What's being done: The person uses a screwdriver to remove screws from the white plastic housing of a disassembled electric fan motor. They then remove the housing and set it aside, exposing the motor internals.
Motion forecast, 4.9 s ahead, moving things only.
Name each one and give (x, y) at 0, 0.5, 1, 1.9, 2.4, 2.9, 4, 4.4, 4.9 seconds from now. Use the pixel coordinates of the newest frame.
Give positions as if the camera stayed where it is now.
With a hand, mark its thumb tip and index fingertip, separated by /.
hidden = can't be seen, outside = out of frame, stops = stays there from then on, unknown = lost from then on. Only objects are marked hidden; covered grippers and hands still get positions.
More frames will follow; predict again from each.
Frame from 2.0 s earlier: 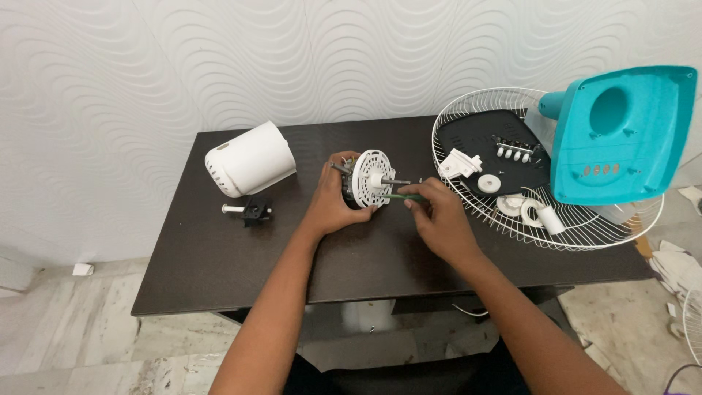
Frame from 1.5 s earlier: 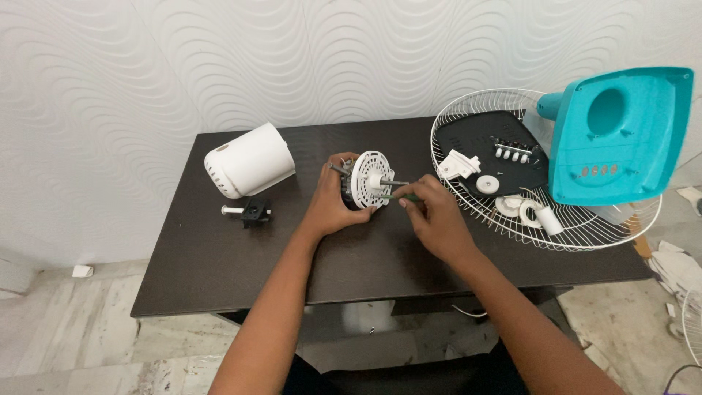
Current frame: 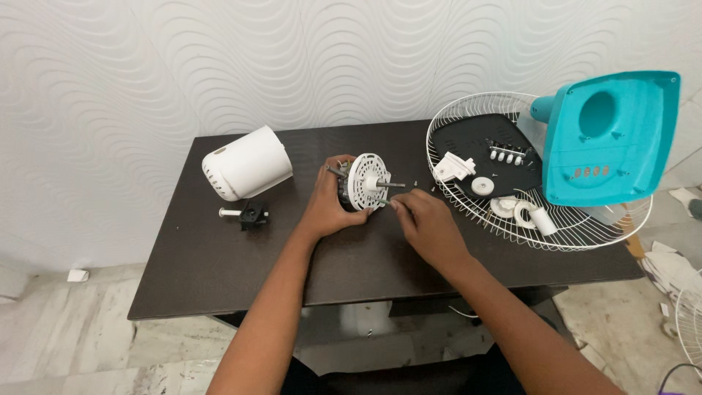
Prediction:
green-handled screwdriver: (395, 203) (398, 202) (380, 224) (379, 227) (377, 230) stops
right hand: (393, 204)/(393, 199) (387, 219)/(394, 206) (373, 208)/(374, 199) stops

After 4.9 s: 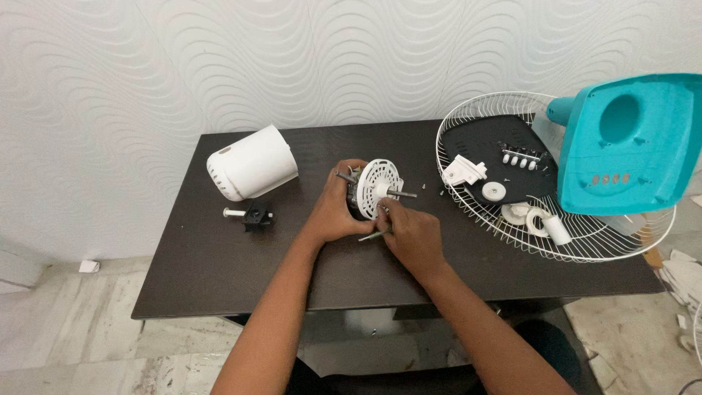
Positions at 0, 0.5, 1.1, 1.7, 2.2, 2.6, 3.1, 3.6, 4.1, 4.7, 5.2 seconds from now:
green-handled screwdriver: (381, 234) (397, 225) (435, 206) (413, 197) (442, 221) (430, 215) (384, 198) (384, 198) (382, 198) (380, 189) (377, 186)
left hand: (376, 224)/(365, 168) (377, 219)/(363, 165) (376, 214)/(354, 161) (376, 213)/(353, 161) (371, 209)/(355, 163) (353, 206)/(356, 161) (359, 203)/(361, 160) (360, 201)/(362, 160) stops
right hand: (379, 214)/(385, 203) (391, 211)/(397, 205) (427, 207)/(427, 196) (438, 200)/(433, 199) (440, 245)/(444, 220) (424, 221)/(420, 208) (384, 200)/(387, 201) (386, 198)/(387, 203) (389, 191)/(391, 215) (383, 195)/(385, 197) (396, 193)/(377, 178)

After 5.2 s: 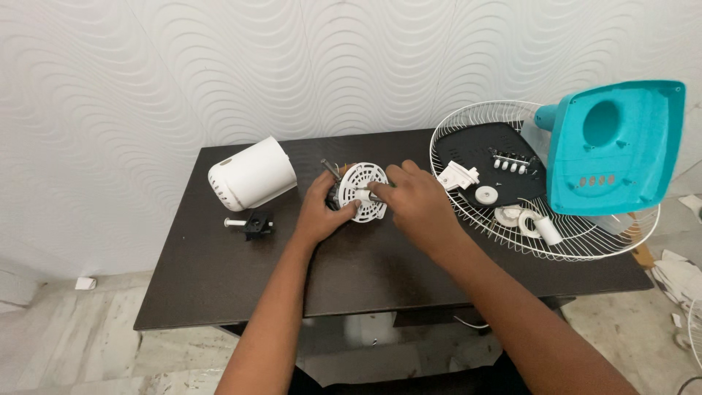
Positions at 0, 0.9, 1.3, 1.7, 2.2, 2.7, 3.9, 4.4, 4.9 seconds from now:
fan motor with white perforated housing: (360, 192) (363, 195) (365, 196) (365, 194) (365, 195) (365, 198) (367, 197) (367, 199) (373, 201)
green-handled screwdriver: (372, 191) (382, 197) (382, 198) (380, 196) (379, 196) (379, 201) (376, 200) (373, 227) (345, 283)
right hand: (391, 197)/(372, 183) (385, 203)/(396, 203) (393, 206)/(388, 191) (386, 208)/(379, 195) (383, 204)/(391, 199) (381, 206)/(390, 203) (382, 209)/(381, 197) (390, 216)/(386, 210) (322, 340)/(302, 298)

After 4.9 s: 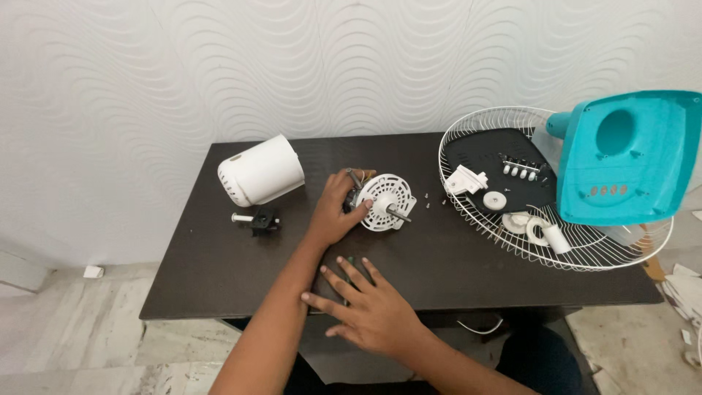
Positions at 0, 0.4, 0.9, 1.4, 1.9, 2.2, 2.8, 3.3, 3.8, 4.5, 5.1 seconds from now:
fan motor with white perforated housing: (381, 202) (380, 201) (386, 204) (386, 202) (382, 186) (377, 183) (377, 184) (377, 186) (378, 187) stops
green-handled screwdriver: (349, 282) (370, 302) (410, 220) (407, 214) (402, 192) (411, 192) (402, 193) (401, 196) (397, 195) (401, 200) (393, 199)
left hand: (370, 204)/(370, 176) (369, 202)/(366, 174) (390, 228)/(362, 166) (387, 241)/(379, 181) (388, 215)/(377, 158) (382, 214)/(368, 155) (383, 215)/(369, 158) (382, 218)/(370, 160) (383, 218)/(371, 161) (383, 219)/(374, 161) (385, 222)/(376, 164)
right hand: (324, 338)/(305, 294) (367, 324)/(354, 297) (413, 232)/(407, 211) (401, 222)/(404, 213) (412, 204)/(396, 186) (405, 195)/(408, 179) (401, 197)/(404, 192) (398, 199)/(403, 193) (402, 203)/(402, 194) (403, 204)/(408, 195) (400, 206)/(399, 198)

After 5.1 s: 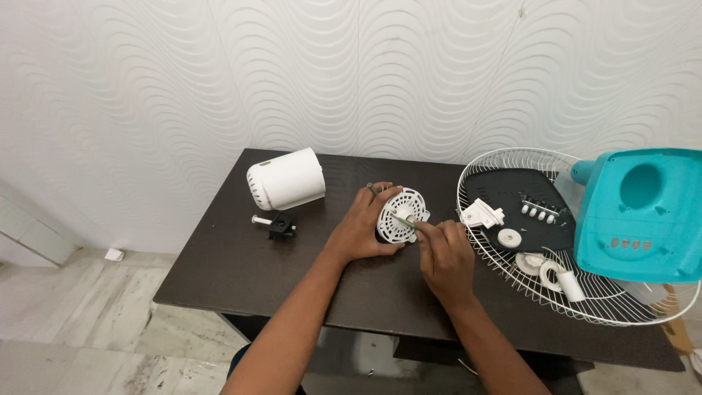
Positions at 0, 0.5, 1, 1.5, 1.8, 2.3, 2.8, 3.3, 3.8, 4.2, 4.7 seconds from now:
green-handled screwdriver: (412, 225) (420, 229) (419, 229) (418, 228) (417, 228) (420, 226) (419, 226) (423, 227) (430, 250) (438, 245) (412, 227)
right hand: (419, 233)/(418, 224) (424, 231)/(426, 224) (425, 231)/(428, 227) (426, 230)/(427, 224) (421, 238)/(424, 226) (423, 233)/(430, 221) (423, 234)/(427, 220) (422, 235)/(422, 221) (418, 234)/(436, 248) (420, 237)/(429, 234) (395, 224)/(401, 210)

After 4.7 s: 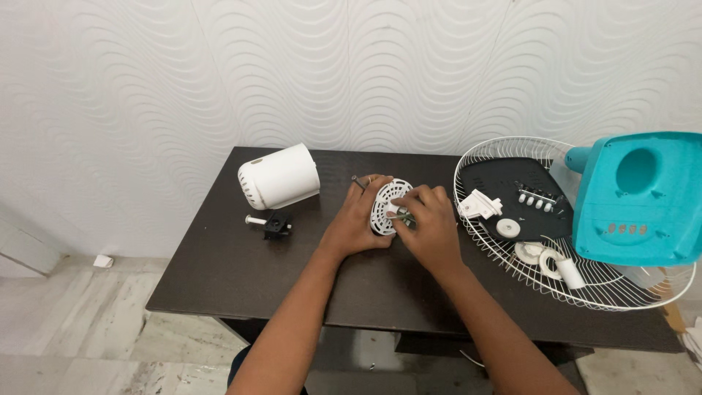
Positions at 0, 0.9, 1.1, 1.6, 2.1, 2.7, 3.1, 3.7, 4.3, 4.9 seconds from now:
green-handled screwdriver: (407, 218) (426, 212) (441, 215) (412, 217) (412, 216) (413, 219) (408, 216) stops
right hand: (390, 216)/(395, 202) (424, 219)/(430, 199) (429, 231)/(427, 214) (418, 226)/(418, 216) (410, 222)/(413, 214) (409, 222)/(411, 212) (403, 224)/(416, 224) (406, 221)/(408, 214) stops

